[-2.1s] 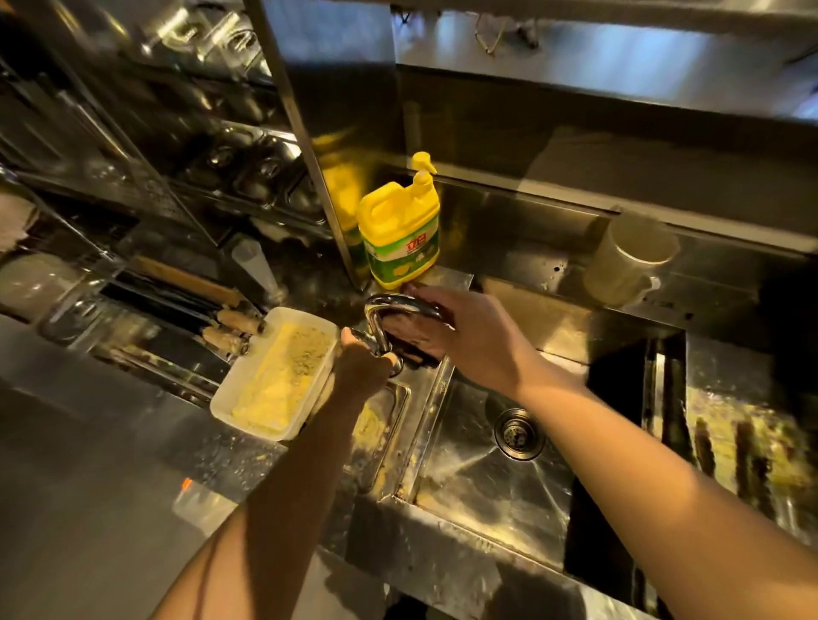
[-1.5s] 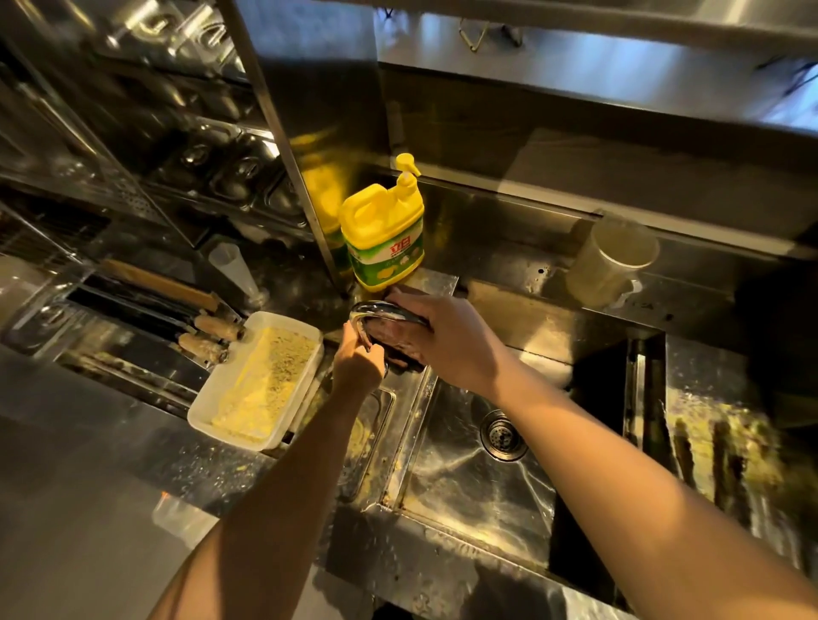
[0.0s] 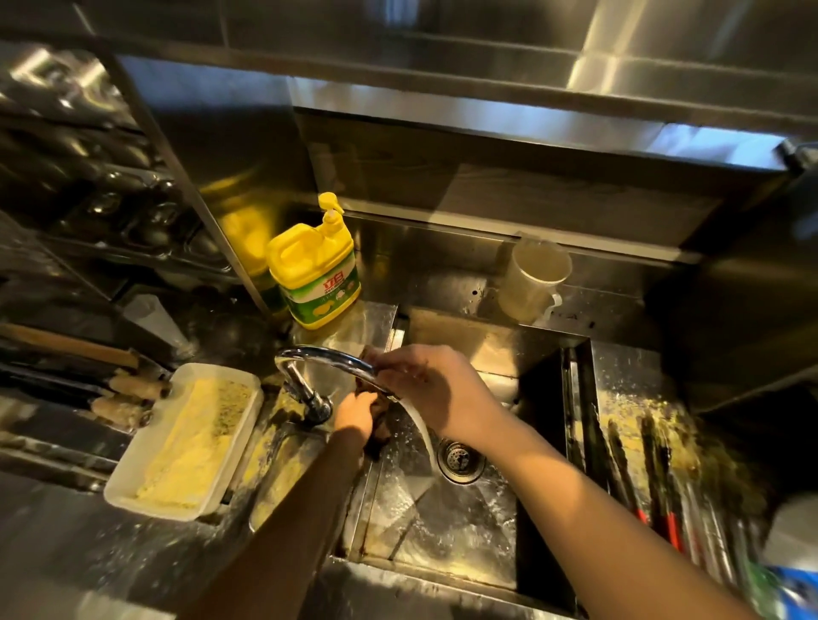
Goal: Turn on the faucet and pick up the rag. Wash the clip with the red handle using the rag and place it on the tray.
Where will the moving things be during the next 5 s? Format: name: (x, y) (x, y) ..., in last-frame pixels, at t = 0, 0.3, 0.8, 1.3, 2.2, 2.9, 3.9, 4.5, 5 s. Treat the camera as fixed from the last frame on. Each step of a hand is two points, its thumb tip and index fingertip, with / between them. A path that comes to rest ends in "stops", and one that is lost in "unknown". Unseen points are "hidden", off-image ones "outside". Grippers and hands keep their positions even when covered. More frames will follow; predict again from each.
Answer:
dark brown rag: (381, 399) (422, 441) (521, 480) (546, 492) (427, 454) (426, 461) (471, 435) (442, 434) (439, 442)
red-handled metal tongs: (616, 473) (616, 473) (643, 519) (641, 500) (502, 495) (475, 529) (496, 491) (550, 498) (505, 472)
left hand: (376, 396)/(380, 401) (399, 428)/(424, 425) (520, 479)/(529, 469) (542, 492)/(548, 481) (421, 441)/(439, 438) (426, 430)/(435, 427) (450, 432)/(470, 438) (411, 422)/(440, 413) (407, 417)/(438, 416)
right hand: (386, 372)/(374, 362) (439, 384)/(425, 372) (642, 516)/(651, 510) (655, 563)/(673, 551) (510, 560)/(494, 533) (474, 592)/(480, 602) (488, 543)/(500, 558) (527, 543)/(563, 511) (518, 537)/(521, 512)

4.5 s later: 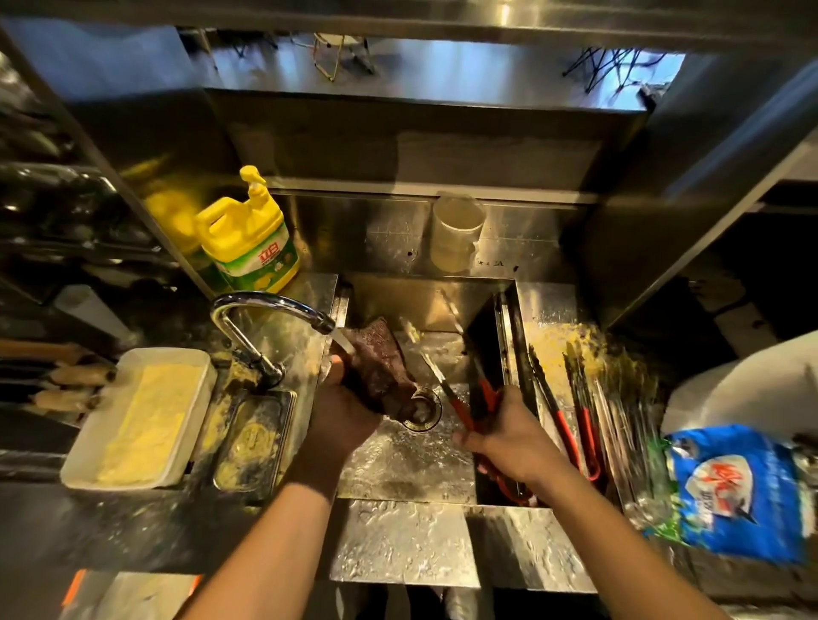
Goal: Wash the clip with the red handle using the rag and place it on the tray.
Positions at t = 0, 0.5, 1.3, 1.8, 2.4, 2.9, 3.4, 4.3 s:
dark brown rag: (381, 367) (381, 378) (391, 377) (388, 388) (382, 409) (410, 427) (666, 500) outside
red-handled metal tongs: (468, 394) (434, 386) (420, 414) (421, 409) (521, 409) (505, 413) outside hidden
left hand: (348, 357)/(375, 347) (347, 357)/(376, 354) (376, 368)/(394, 372) (371, 365)/(384, 363) (387, 402)/(398, 407) (411, 410)/(410, 414) (671, 475)/(673, 473) outside
right hand: (453, 433)/(482, 404) (450, 436)/(452, 417) (442, 463)/(430, 437) (433, 453)/(432, 447) (529, 462)/(529, 462) (508, 450)/(519, 448) outside unknown

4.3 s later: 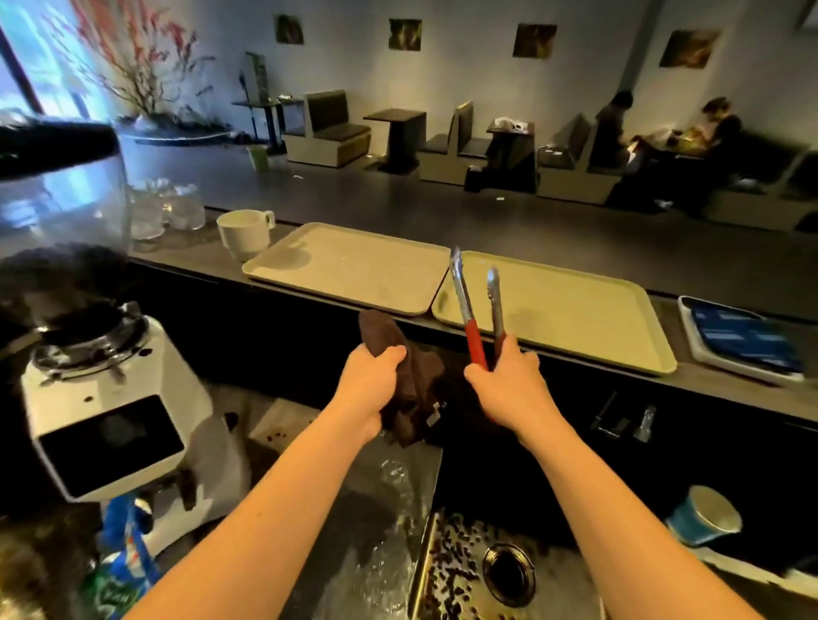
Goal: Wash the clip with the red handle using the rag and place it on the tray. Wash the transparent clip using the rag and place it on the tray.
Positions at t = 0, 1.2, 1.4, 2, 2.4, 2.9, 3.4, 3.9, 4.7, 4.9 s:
dark brown rag: (409, 377) (239, 471) outside outside outside outside outside outside outside outside
red-handled metal tongs: (482, 326) (452, 331) hidden hidden hidden hidden hidden hidden hidden hidden
transparent plastic tongs: hidden hidden hidden outside (41, 579) outside outside outside outside outside
left hand: (400, 346)/(405, 348) (224, 447)/(228, 439) (40, 605)/(54, 586) outside outside outside outside outside outside outside
right hand: (469, 361)/(506, 334) (283, 410)/(281, 417) (144, 519)/(144, 531) outside (51, 617)/(68, 605) outside outside outside outside outside

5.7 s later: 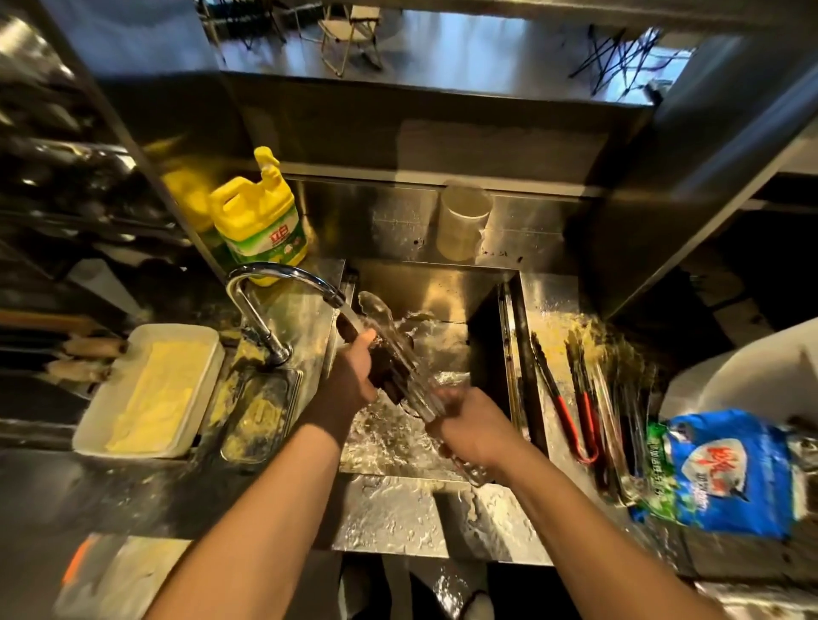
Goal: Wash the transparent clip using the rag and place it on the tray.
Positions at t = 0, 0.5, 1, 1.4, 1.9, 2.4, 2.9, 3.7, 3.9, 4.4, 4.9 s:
dark brown rag: (385, 364) (389, 372) (393, 378) (411, 365) (420, 374) (404, 387) (473, 376) outside outside outside hidden
transparent plastic tongs: (406, 368) (399, 375) (402, 382) (415, 362) (456, 365) (523, 348) (572, 350) outside hidden hidden hidden
left hand: (376, 331)/(390, 342) (387, 342)/(401, 348) (390, 348)/(400, 353) (394, 335)/(399, 337) (412, 339)/(405, 347) (399, 366)/(406, 379) (477, 354)/(476, 352) outside outside unknown
right hand: (431, 434)/(417, 399) (428, 428)/(421, 428) (425, 436)/(421, 437) (438, 422)/(430, 423) (482, 426)/(470, 424) (535, 400)/(530, 394) (586, 388)/(582, 389) outside outside unknown

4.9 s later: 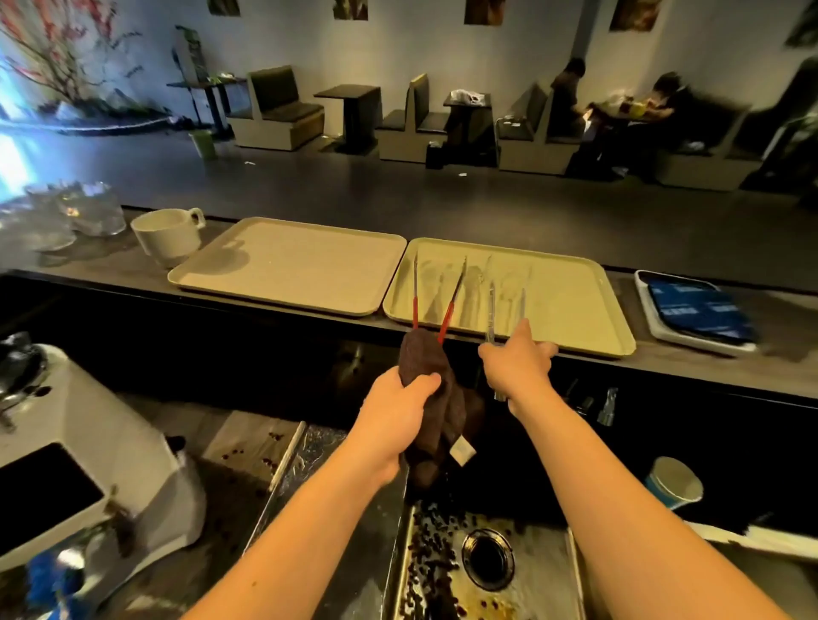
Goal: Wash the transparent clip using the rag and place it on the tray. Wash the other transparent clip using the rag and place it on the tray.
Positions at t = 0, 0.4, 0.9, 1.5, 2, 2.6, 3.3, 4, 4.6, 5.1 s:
dark brown rag: (438, 403) (425, 402) (317, 476) outside outside outside hidden outside outside outside
transparent plastic tongs: (506, 313) (492, 307) (475, 334) hidden hidden hidden hidden hidden hidden hidden
left hand: (438, 373)/(444, 375) (423, 371)/(430, 374) (308, 442)/(320, 438) outside outside outside unknown
right hand: (487, 343)/(531, 318) (474, 315)/(522, 303) (336, 354)/(331, 356) outside outside outside unknown

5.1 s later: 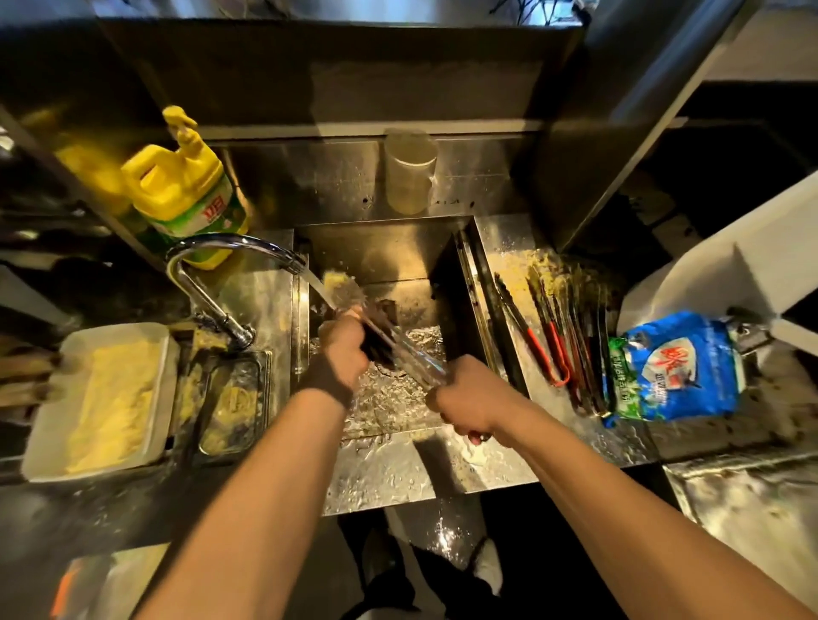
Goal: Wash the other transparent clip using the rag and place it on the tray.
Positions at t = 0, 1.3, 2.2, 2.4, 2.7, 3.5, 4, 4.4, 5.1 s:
dark brown rag: (377, 335) (375, 332) (364, 316) (363, 320) (386, 319) (373, 309) (374, 335) (443, 300) outside
transparent plastic tongs: (394, 340) (399, 320) (379, 319) (378, 318) (378, 304) (384, 300) (479, 291) (544, 265) outside
left hand: (375, 311)/(379, 317) (348, 300)/(374, 304) (349, 294)/(358, 301) (349, 299)/(359, 304) (362, 297)/(372, 302) (364, 293)/(362, 299) (360, 308)/(371, 313) (444, 281)/(442, 284) outside
right hand: (432, 400)/(432, 402) (423, 383)/(434, 335) (423, 381)/(419, 386) (426, 376)/(424, 382) (426, 370)/(421, 374) (431, 366)/(432, 373) (491, 345)/(478, 346) (560, 304)/(550, 348) outside

